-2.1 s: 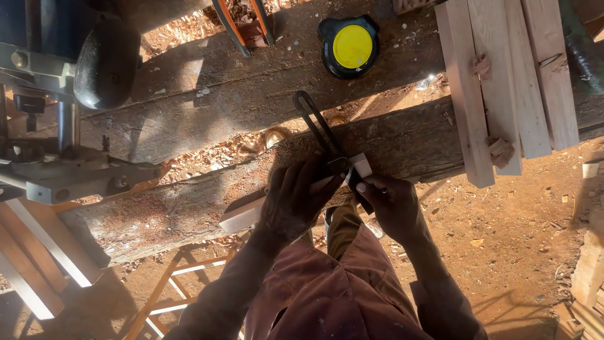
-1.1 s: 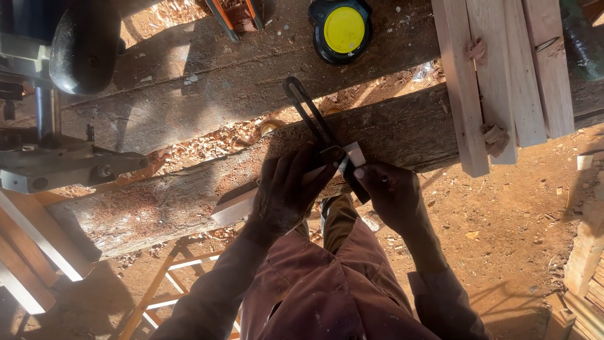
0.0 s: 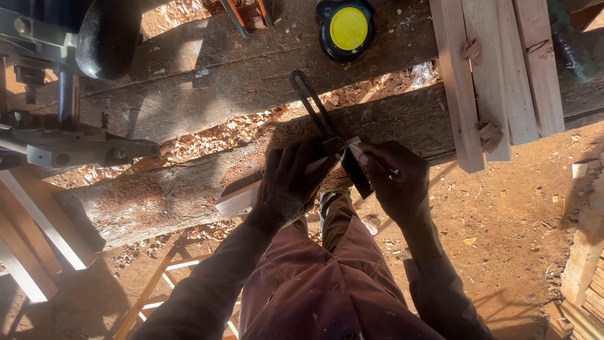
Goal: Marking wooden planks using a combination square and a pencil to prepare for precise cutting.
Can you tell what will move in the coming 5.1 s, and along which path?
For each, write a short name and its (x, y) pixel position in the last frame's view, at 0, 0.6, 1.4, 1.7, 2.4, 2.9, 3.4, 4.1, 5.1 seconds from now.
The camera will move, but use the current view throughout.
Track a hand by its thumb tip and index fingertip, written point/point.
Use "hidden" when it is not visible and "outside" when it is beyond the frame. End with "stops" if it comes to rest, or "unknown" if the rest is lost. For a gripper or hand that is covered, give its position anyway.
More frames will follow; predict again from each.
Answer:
black sliding bevel square: (335, 145) (345, 164) (409, 217) (423, 213) (335, 170) (340, 161) (343, 163) (345, 161) (347, 166)
red pencil: (382, 164) (432, 216) hidden hidden hidden hidden hidden hidden hidden
short pale wooden plank: (289, 177) (287, 194) (290, 178) (284, 187) (314, 182) (312, 179) (315, 182) (314, 179) (299, 177)
left hand: (321, 167)/(336, 152) (314, 189)/(337, 169) (267, 170)/(288, 178) (300, 191)/(272, 183) (349, 195)/(333, 157) (337, 181)/(352, 159) (341, 182)/(355, 159) (341, 182)/(353, 159) (325, 180)/(346, 159)
right hand: (361, 156)/(359, 148) (465, 177)/(432, 203) (407, 228)/(407, 214) (415, 220)/(416, 210) (331, 174)/(335, 172) (333, 159)/(336, 160) (336, 163)/(336, 161) (336, 162)/(336, 159) (389, 238)/(381, 231)

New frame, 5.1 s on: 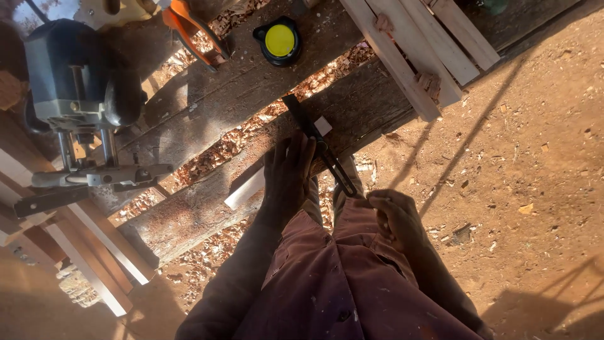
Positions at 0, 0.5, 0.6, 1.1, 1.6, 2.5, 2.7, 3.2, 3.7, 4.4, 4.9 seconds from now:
black sliding bevel square: (319, 146) (313, 141) (323, 140) (319, 147) (320, 146) (343, 144) (386, 136) (363, 154) (312, 159) (300, 127) (300, 127)
red pencil: hidden hidden hidden (368, 164) (318, 101) (372, 146) (421, 146) (399, 163) (376, 152) (352, 141) (355, 143)
short pale wooden plank: (278, 163) (270, 162) (279, 159) (275, 166) (275, 165) (273, 165) (277, 171) (274, 164) (269, 162) (266, 159) (263, 156)
left hand: (307, 164)/(314, 140) (300, 176)/(313, 140) (302, 177)/(314, 142) (303, 176)/(313, 141) (307, 179)/(312, 139) (298, 162)/(282, 140) (292, 167)/(278, 144) (287, 169)/(281, 150) (318, 174)/(315, 168) (293, 144)/(289, 131) (289, 138)/(289, 128)
right hand: (371, 198)/(367, 194) (379, 215)/(393, 235) (378, 212)/(390, 226) (365, 163)/(369, 169) (314, 97)/(312, 101) (341, 164)/(347, 156) (393, 157)/(390, 150) (366, 173)/(368, 169) (345, 160)/(346, 158) (329, 143)/(332, 138) (332, 143)/(335, 139)

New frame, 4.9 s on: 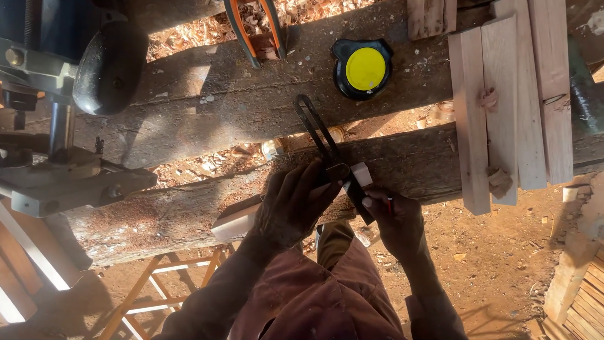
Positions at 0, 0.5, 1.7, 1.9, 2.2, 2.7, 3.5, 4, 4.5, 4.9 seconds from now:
black sliding bevel square: (339, 170) (338, 171) (341, 174) (339, 178) (390, 269) (435, 232) (381, 244) (351, 263) (332, 272) (326, 264)
red pencil: (389, 205) (389, 205) (404, 221) (405, 229) hidden hidden hidden hidden hidden hidden
short pale wooden plank: (292, 201) (292, 201) (292, 211) (291, 218) (290, 258) (294, 213) (1, 263) (26, 244) (37, 246) (37, 246)
short pale wooden plank with a knot: (36, 238) (36, 238) (36, 238) (36, 238) (36, 238) (36, 238) (36, 238) (36, 238) (21, 242) (43, 230)
left hand: (331, 190)/(337, 179) (329, 187)/(338, 177) (334, 198)/(340, 183) (331, 211)/(339, 194) (360, 289)/(369, 257) (290, 215)/(285, 199) (20, 267)/outside (46, 235)/(54, 238) (66, 243)/(57, 235) (92, 236)/(90, 230)
right hand: (364, 195)/(365, 188) (362, 196)/(365, 191) (388, 215)/(387, 210) (407, 219)/(402, 226) (418, 238)/(405, 231) (431, 243)/(435, 256) (379, 254)/(387, 267) (348, 270)/(356, 289) (330, 276)/(337, 292) (329, 272)/(334, 288)

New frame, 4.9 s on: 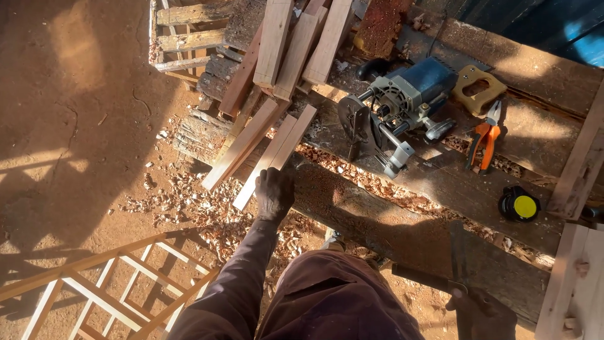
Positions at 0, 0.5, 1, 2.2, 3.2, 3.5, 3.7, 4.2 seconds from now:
black sliding bevel square: (457, 285) (458, 289) (469, 302) (477, 296) (461, 274) (456, 271) stops
red pencil: hidden hidden hidden (508, 315) hidden hidden hidden (461, 292)
short pale wooden plank with a knot: (282, 154) (287, 151) (302, 195) (462, 261) (443, 256) (440, 255) (436, 254) (425, 250)
left hand: (286, 177)/(290, 172) (299, 158)/(279, 158) (307, 198)/(297, 203) (472, 295)/(464, 292) (461, 278)/(473, 269) (459, 276)/(470, 268) (454, 276)/(466, 267) (443, 275)/(460, 266)
right hand: (455, 292)/(451, 305) (456, 292)/(452, 300) (466, 305)/(461, 314) (503, 314)/(498, 308) (454, 272)/(449, 276) (444, 269)/(439, 272) (448, 273)/(442, 274) (480, 282)/(469, 288)

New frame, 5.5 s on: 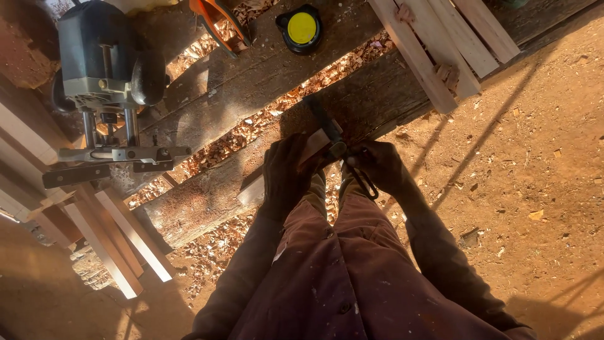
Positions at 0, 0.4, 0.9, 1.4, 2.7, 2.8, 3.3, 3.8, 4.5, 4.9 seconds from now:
black sliding bevel square: (339, 148) (397, 149) (371, 154) (326, 161) (292, 113) (293, 113) (293, 113) (295, 115) (369, 165) (392, 165)
red pencil: hidden hidden hidden hidden (352, 137) (353, 124) (340, 125) (340, 128) hidden hidden
short pale wooden plank with a knot: (288, 163) (295, 156) (282, 155) (269, 152) (267, 146) (268, 146) (269, 149) (274, 153) stops
left hand: (321, 155)/(304, 132) (301, 160)/(299, 152) (275, 146)/(277, 132) (310, 163)/(313, 157) (287, 133)/(295, 118) (287, 133)/(295, 119) (288, 133)/(296, 119) (290, 136)/(296, 122) (364, 170)/(370, 154) (292, 152)/(328, 161)
right hand: (339, 158)/(345, 150) (397, 161)/(397, 155) (375, 166)/(375, 162) (367, 148)/(367, 137) (350, 109)/(344, 115) (357, 95)/(344, 107) (327, 125)/(321, 114) (334, 127)/(324, 118) (441, 107)/(438, 135) (397, 173)/(393, 164)

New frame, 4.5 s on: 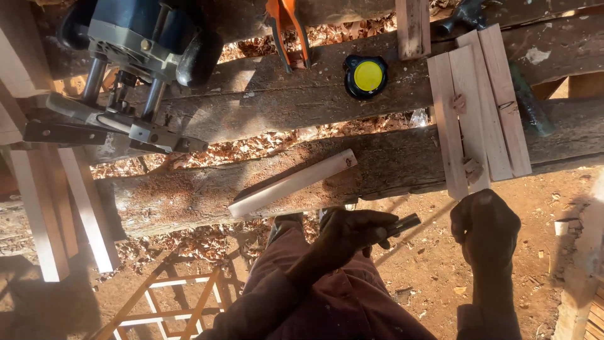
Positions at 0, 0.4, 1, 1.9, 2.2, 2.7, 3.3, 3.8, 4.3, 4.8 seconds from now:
black sliding bevel square: (389, 229) (399, 230) (416, 217) (362, 188) (361, 185) (363, 186) (372, 193) (362, 186) (363, 187) (368, 190)
red pencil: hidden hidden hidden hidden hidden hidden hidden (393, 195) (394, 165) hidden
short pale wooden plank with a knot: (293, 183) (293, 183) (334, 161) (338, 187) (341, 190) (349, 196) (341, 193) (324, 186) (320, 187) (327, 187)
left hand: (384, 233)/(392, 217) (314, 186)/(345, 206) (339, 181)/(325, 157) (356, 203)/(369, 179) (354, 199)/(373, 182) (366, 203)/(379, 185) (359, 204)/(372, 183) (344, 199)/(363, 180) (347, 201)/(367, 180) (352, 200)/(374, 182)
right hand: (473, 202)/(462, 226) (402, 239)/(400, 229) (418, 222)/(412, 219) (354, 187)/(355, 190) (357, 191)/(360, 197) (358, 183)/(359, 182) (386, 215)/(380, 211) (401, 187)/(400, 200) (390, 155)/(387, 166) (375, 203)/(376, 205)

